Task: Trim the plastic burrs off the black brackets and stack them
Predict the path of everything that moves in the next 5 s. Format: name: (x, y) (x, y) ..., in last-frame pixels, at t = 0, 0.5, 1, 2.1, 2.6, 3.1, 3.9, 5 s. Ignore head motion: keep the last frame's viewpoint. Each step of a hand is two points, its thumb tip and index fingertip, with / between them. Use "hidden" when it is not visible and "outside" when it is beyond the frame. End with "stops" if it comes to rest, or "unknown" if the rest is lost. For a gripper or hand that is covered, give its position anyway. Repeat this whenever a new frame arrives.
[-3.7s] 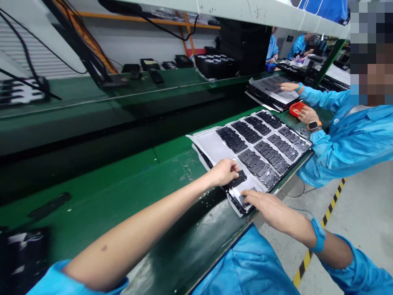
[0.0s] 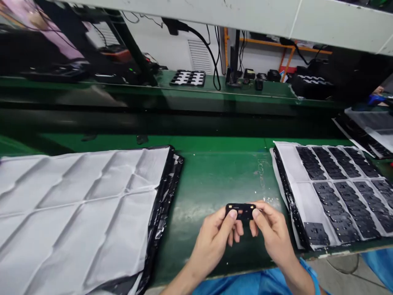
black plastic bracket: (241, 211) (241, 211) (239, 209) (243, 210) (243, 210) (249, 206) (252, 211) (241, 218)
left hand: (240, 210)/(240, 229) (240, 216)/(245, 233) (239, 215)/(243, 231) (237, 203)/(243, 217) (238, 205)/(242, 217) (244, 208)/(248, 212) (248, 211)/(253, 229) (242, 213)/(245, 237)
right hand: (253, 209)/(245, 213) (252, 205)/(246, 212) (251, 208)/(246, 215) (253, 214)/(244, 217) (253, 213)/(245, 217) (260, 210)/(253, 213) (262, 212)/(254, 212) (258, 215)/(252, 221)

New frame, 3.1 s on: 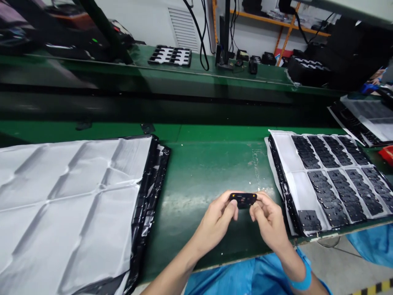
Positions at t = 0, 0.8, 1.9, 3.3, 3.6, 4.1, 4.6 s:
black plastic bracket: (243, 200) (246, 207) (240, 214) (240, 217) (238, 211) (257, 194) (286, 189)
left hand: (237, 200)/(242, 203) (241, 204)/(246, 221) (235, 206)/(238, 229) (237, 214)/(236, 236) (234, 208)/(229, 226) (244, 198)/(249, 190) (260, 199)/(246, 178)
right hand: (254, 201)/(246, 204) (256, 203)/(248, 204) (252, 207)/(246, 213) (250, 205)/(243, 212) (248, 206)/(242, 204) (264, 193)/(260, 192) (292, 191)/(288, 190)

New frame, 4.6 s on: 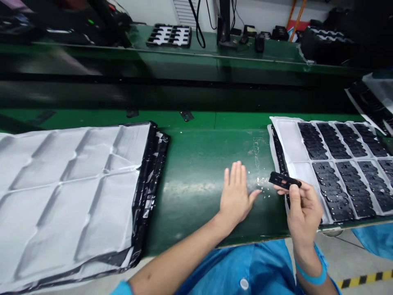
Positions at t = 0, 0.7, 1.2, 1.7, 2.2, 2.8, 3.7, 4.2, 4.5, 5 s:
black plastic bracket: (285, 182) (302, 182) (299, 183) (266, 186) (241, 190) (217, 162) stops
black plastic bracket: (187, 116) (187, 116) (187, 116) (187, 116) (187, 116) (201, 110) (224, 148) (261, 211) (236, 206) (232, 206)
left hand: (259, 189)/(246, 168) (268, 203)/(274, 182) (265, 205)/(274, 195) (256, 189)/(258, 189) (234, 183)/(229, 192) (212, 120)/(203, 122) unknown
right hand: (291, 184)/(288, 183) (308, 186)/(306, 180) (306, 185)/(303, 181) (273, 189)/(270, 182) (246, 188)/(242, 183) (240, 193)/(235, 189) unknown

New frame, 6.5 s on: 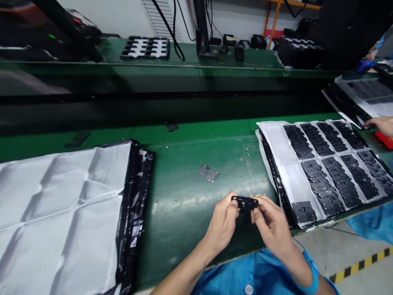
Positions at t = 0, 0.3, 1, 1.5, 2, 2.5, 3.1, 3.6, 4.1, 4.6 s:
black plastic bracket: (245, 202) (246, 203) (246, 205) (245, 207) (244, 209) (245, 211) (244, 211) (245, 208) (243, 207) (244, 205)
left hand: (236, 199)/(236, 211) (236, 198)/(236, 214) (236, 199)/(237, 218) (235, 202)/(241, 221) (235, 205)/(240, 224) (237, 209)/(245, 223) (235, 207)/(244, 225) (235, 214)/(245, 223) (236, 204)/(244, 217) (236, 202)/(245, 214)

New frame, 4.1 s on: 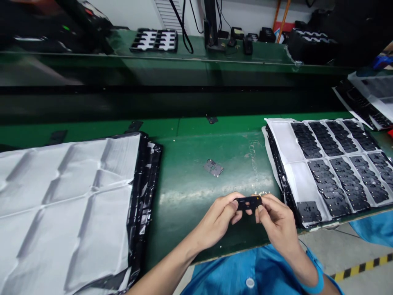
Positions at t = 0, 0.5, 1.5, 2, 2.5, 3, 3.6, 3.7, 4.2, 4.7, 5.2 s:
left hand: (240, 199)/(248, 213) (241, 197)/(249, 210) (239, 198)/(247, 203) (233, 196)/(239, 192) (231, 197)/(236, 196) (230, 191)/(236, 193) (227, 193)/(230, 197) (226, 195)/(233, 197) (228, 201)/(235, 197) (227, 196)/(233, 194) (226, 194)/(234, 194)
right hand: (260, 205)/(250, 211) (259, 203)/(250, 208) (258, 200)/(251, 203) (259, 203)/(252, 206) (254, 206)/(245, 200) (253, 205)/(247, 202) (259, 199)/(253, 201) (260, 199)/(254, 201) (257, 200)/(250, 198) stops

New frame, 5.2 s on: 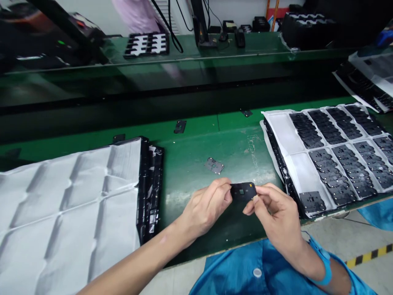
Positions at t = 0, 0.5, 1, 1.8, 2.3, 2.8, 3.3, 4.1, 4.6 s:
black plastic bracket: (243, 191) (242, 192) (254, 185) (237, 188) (241, 188) (244, 192) (244, 197) (244, 202) (242, 205)
left hand: (226, 190)/(234, 189) (220, 185)/(224, 190) (234, 192)/(239, 187) (234, 185)/(235, 195) (239, 186)/(243, 194) (243, 193)/(248, 201) (242, 199)/(248, 205) (238, 205)/(246, 213) (236, 204)/(242, 214)
right hand: (254, 198)/(248, 195) (257, 194)/(250, 192) (264, 186)/(262, 185) (248, 194)/(241, 185) (251, 186)/(244, 179) (255, 188)/(247, 188) (254, 190)/(248, 192) (253, 193)/(248, 197) (250, 194)/(248, 199)

